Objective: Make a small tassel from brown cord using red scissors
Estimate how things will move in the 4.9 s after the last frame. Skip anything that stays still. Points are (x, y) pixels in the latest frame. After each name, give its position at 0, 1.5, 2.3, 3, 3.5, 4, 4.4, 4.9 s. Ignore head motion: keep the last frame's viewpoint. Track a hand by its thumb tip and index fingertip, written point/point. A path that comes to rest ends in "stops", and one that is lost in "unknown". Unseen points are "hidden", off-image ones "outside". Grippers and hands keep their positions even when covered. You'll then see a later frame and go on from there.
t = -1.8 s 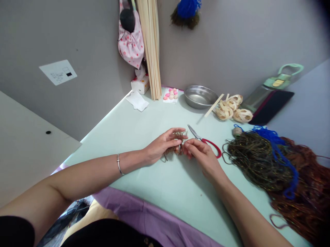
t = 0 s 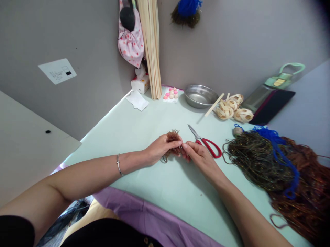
left hand: (186, 142)/(182, 144) (185, 142)/(182, 145) (183, 135)/(180, 138) (186, 141)/(185, 145) (185, 144)/(182, 147) (185, 138)/(182, 139) (188, 146)/(184, 143) (186, 143)/(183, 143)
right hand: (184, 143)/(185, 156) (183, 147)/(185, 149) (183, 147)/(185, 150) (187, 142)/(186, 146) (184, 145)/(184, 147) (183, 147)/(185, 150) (191, 139)/(187, 142) (186, 142)/(186, 149)

